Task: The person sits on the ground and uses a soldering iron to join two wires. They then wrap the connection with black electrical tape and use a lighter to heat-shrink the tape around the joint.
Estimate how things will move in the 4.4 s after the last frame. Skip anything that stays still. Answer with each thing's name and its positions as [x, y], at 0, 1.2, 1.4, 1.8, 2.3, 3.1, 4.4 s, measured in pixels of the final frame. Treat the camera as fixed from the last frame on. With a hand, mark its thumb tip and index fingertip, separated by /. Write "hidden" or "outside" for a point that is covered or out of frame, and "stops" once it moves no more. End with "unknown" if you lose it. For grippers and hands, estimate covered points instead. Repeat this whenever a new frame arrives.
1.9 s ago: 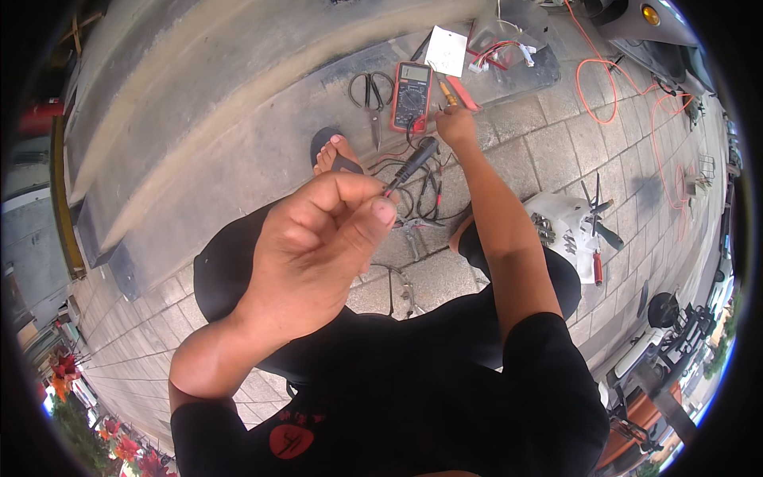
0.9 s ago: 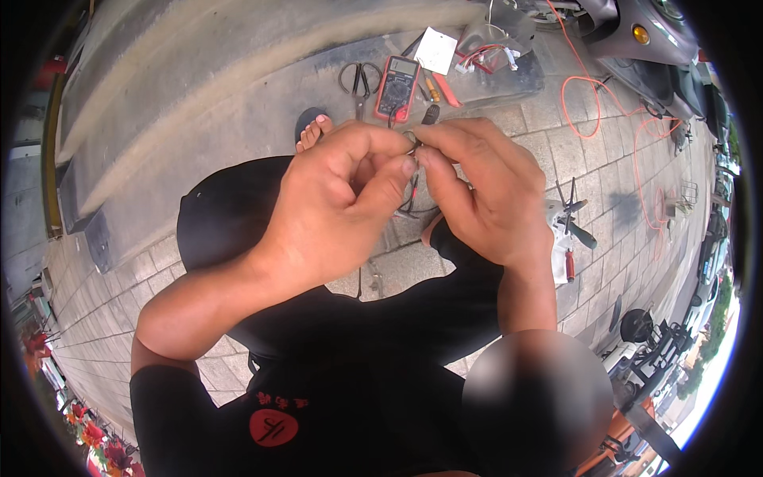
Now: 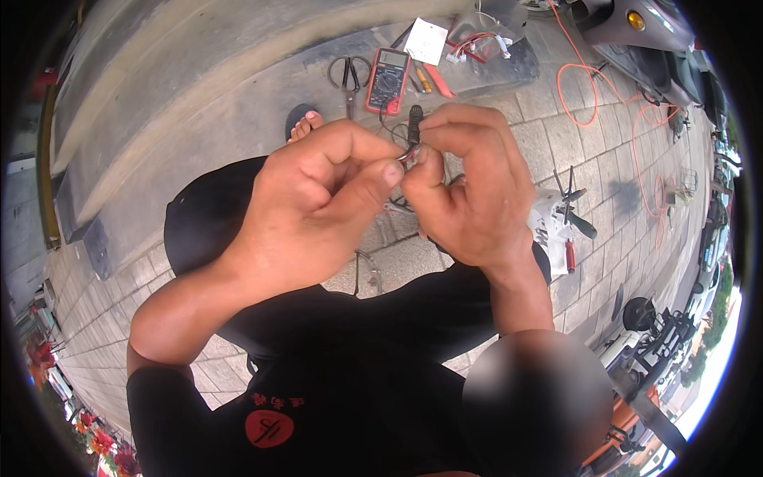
black cable with barrel connector: [412, 141] [404, 136] [402, 135] [397, 107] [395, 119] [381, 130] [374, 148]
left hand: [391, 171]/[394, 171] [380, 153]/[388, 160] [380, 156]/[392, 157] [382, 140]/[394, 125] [383, 163]/[385, 127] [366, 135]/[381, 145] [361, 123]/[369, 135]
right hand: [428, 147]/[438, 137] [432, 140]/[436, 125] [434, 136]/[434, 110] [417, 143]/[411, 137] [401, 145]/[393, 147] [402, 153]/[395, 163] [403, 162]/[405, 152]

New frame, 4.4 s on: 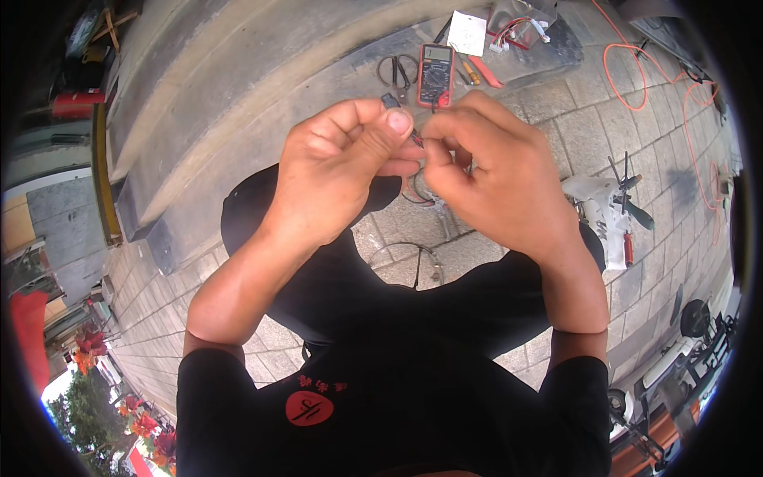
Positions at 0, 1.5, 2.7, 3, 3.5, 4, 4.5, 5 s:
black cable with barrel connector: [414, 136] [417, 152] [407, 140] [404, 141] [405, 142] [407, 135] [407, 142] [396, 170]
left hand: [398, 113]/[409, 125] [403, 126]/[403, 135] [383, 104]/[408, 128] [379, 105]/[411, 126] [378, 106]/[406, 123] [408, 156]/[413, 124] [400, 160]/[406, 130] [405, 190]/[404, 162]
right hand: [443, 148]/[443, 138] [438, 158]/[448, 153] [426, 144]/[426, 150] [420, 129]/[412, 144] [419, 130]/[411, 144] [426, 149]/[419, 137] [424, 161]/[423, 137] [416, 190]/[425, 168]

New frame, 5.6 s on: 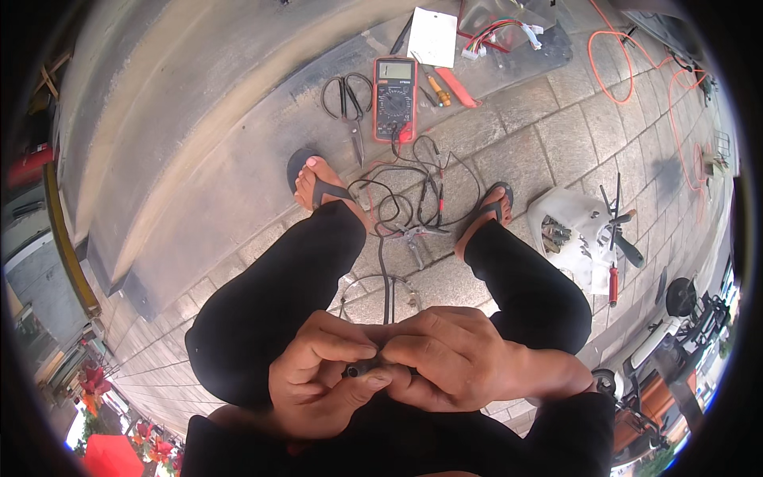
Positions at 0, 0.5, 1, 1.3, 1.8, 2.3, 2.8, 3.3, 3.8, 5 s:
black cable with barrel connector: [364, 367] [355, 355] [356, 356] [358, 354] [356, 355] [354, 355] [354, 354] [353, 354] [352, 356] [369, 405]
left hand: [383, 378]/[375, 355] [374, 368]/[360, 345] stops
right hand: [394, 366]/[396, 349] [386, 367]/[376, 335] [390, 373]/[377, 331] [392, 377]/[377, 333] [391, 375]/[374, 332] [390, 375]/[373, 331] [391, 375]/[370, 330] [389, 374]/[370, 331] [389, 368]/[375, 334] [409, 397]/[395, 376]

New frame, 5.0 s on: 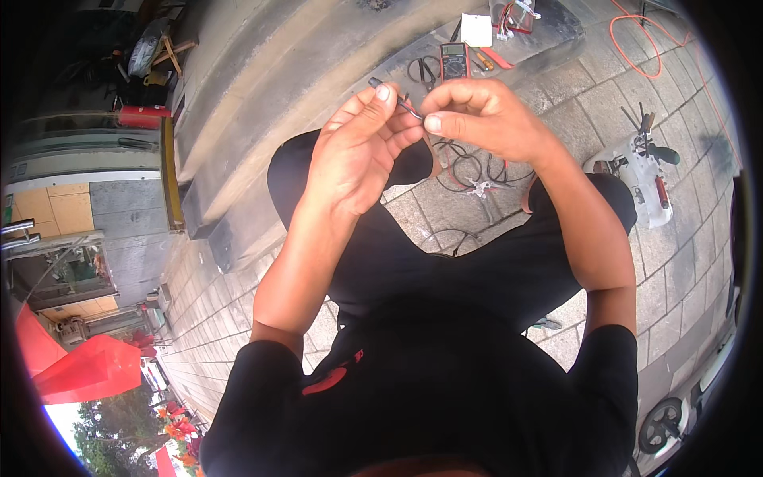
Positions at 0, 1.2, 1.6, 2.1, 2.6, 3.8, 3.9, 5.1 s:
black cable with barrel connector: [401, 104] [449, 31] [463, 34] [455, 26] [454, 29] [463, 38] stops
left hand: [378, 87]/[397, 96] [452, 39]/[459, 44] [465, 41]/[470, 46] [457, 35]/[461, 39] [457, 40]/[461, 42] [456, 41]/[455, 31] stops
right hand: [432, 121]/[425, 119] [470, 43]/[468, 44] [482, 40]/[474, 52] [473, 32]/[463, 42] [470, 37]/[462, 44] stops

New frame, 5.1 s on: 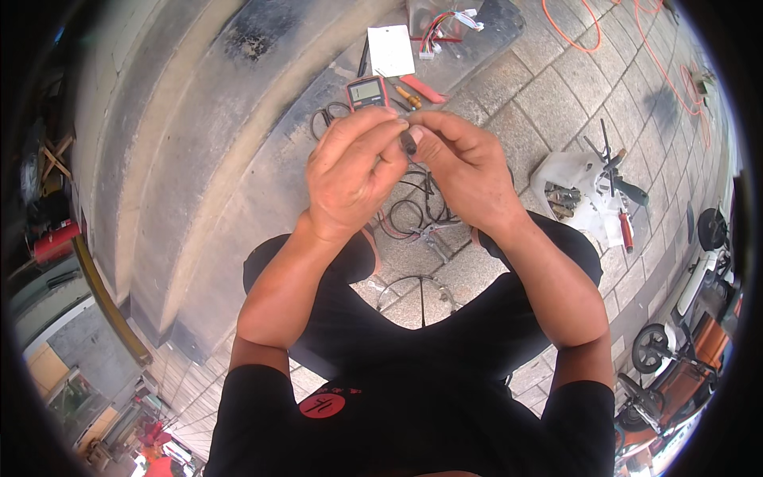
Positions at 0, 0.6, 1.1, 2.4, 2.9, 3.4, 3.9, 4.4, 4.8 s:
black cable with barrel connector: [408, 142] [407, 142] [407, 141] [413, 135] [413, 131] [407, 134] [398, 133] [399, 131] [392, 128]
right hand: [415, 134]/[407, 127] [414, 133]/[405, 127] [414, 133]/[404, 129] [416, 133]/[403, 129] [413, 135]/[400, 132] [409, 134]/[398, 134] [409, 131]/[399, 132] [407, 123]/[395, 118] [402, 123]/[391, 118]

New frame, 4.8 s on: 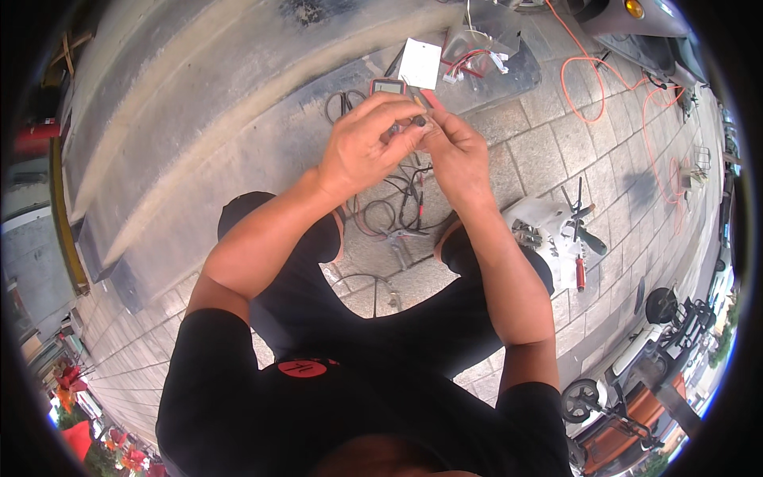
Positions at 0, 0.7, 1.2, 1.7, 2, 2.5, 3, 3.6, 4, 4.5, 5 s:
black cable with barrel connector: [418, 122] [419, 121] [422, 121] [422, 118] [423, 117] [422, 119] [427, 119] stops
right hand: [425, 121]/[416, 115] [428, 120]/[418, 116] [430, 120]/[423, 115] [430, 120]/[422, 115] [431, 121]/[423, 115] [432, 120]/[425, 113] [441, 118]/[435, 110] stops

